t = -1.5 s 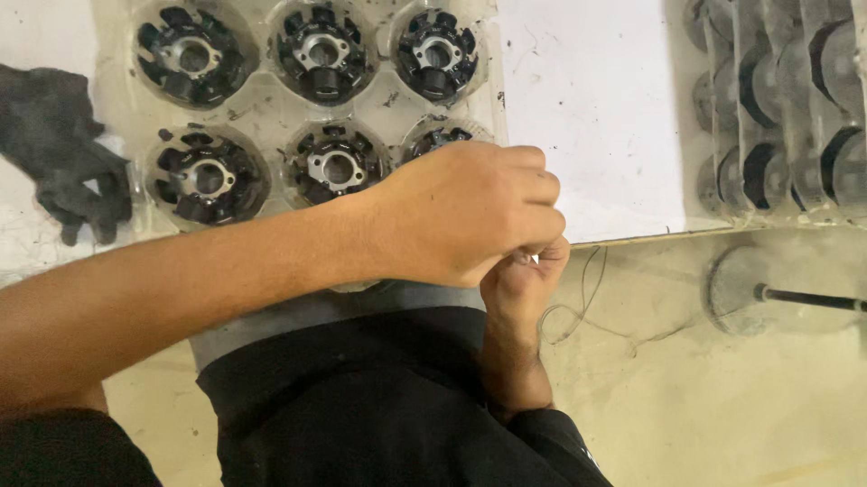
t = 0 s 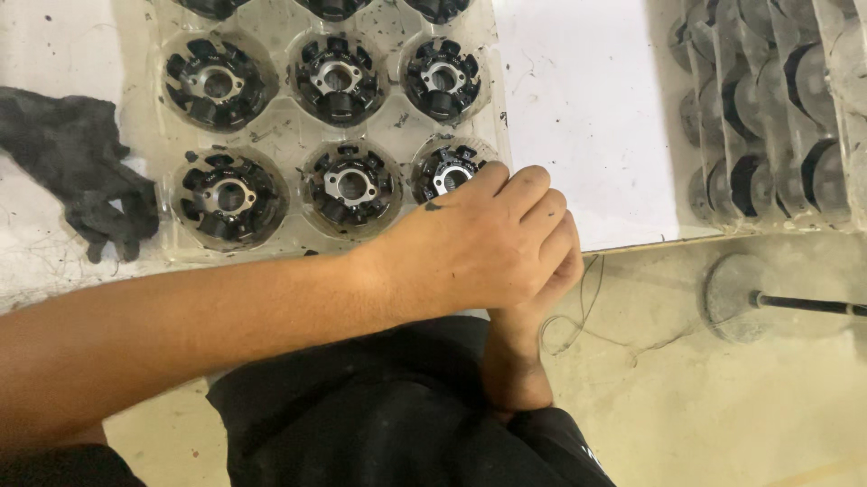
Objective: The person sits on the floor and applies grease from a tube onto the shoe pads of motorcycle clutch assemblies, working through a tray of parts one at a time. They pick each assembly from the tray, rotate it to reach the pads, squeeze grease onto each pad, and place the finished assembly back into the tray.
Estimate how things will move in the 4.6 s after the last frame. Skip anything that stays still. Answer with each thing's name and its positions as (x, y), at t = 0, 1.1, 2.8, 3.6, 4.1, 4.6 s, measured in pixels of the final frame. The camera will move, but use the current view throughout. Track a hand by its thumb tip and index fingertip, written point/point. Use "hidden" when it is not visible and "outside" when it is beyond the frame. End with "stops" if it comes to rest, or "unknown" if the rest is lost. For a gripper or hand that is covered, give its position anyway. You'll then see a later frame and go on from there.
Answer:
blue and white grease tube: hidden (445, 180) (602, 204) (599, 211) (597, 231) (479, 343)
black clutch assembly with silver hub: hidden hidden hidden hidden (169, 176) (322, 257)
left hand: (534, 243)/(537, 218) (551, 237)/(543, 227) unknown
right hand: (510, 230)/(522, 212) (548, 180)/(551, 173) (622, 201)/(599, 200) (630, 216)/(617, 196) (620, 254)/(628, 244) (494, 389)/(532, 379)

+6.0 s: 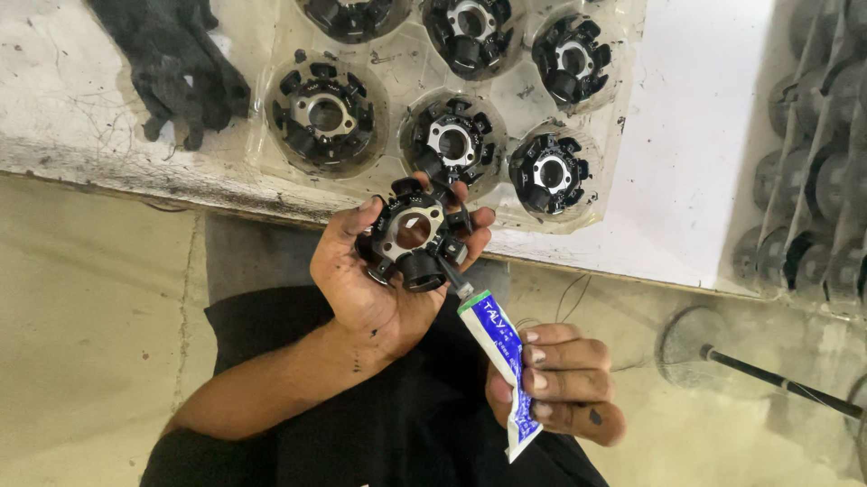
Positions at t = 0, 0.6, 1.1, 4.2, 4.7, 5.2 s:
blue and white grease tube: (500, 352) (542, 328) (505, 360) (581, 303) (576, 281) (595, 263)
black clutch assembly with silver hub: (413, 233) (393, 237) (412, 266) hidden hidden hidden
left hand: (366, 203)/(425, 180) (405, 268)/(417, 184) (427, 306)/(440, 222) unknown
right hand: (495, 381)/(550, 400) (571, 366)/(589, 354) (502, 376)/(556, 391) (594, 313)/(616, 328) (586, 293)/(596, 316) (604, 284)/(613, 299)

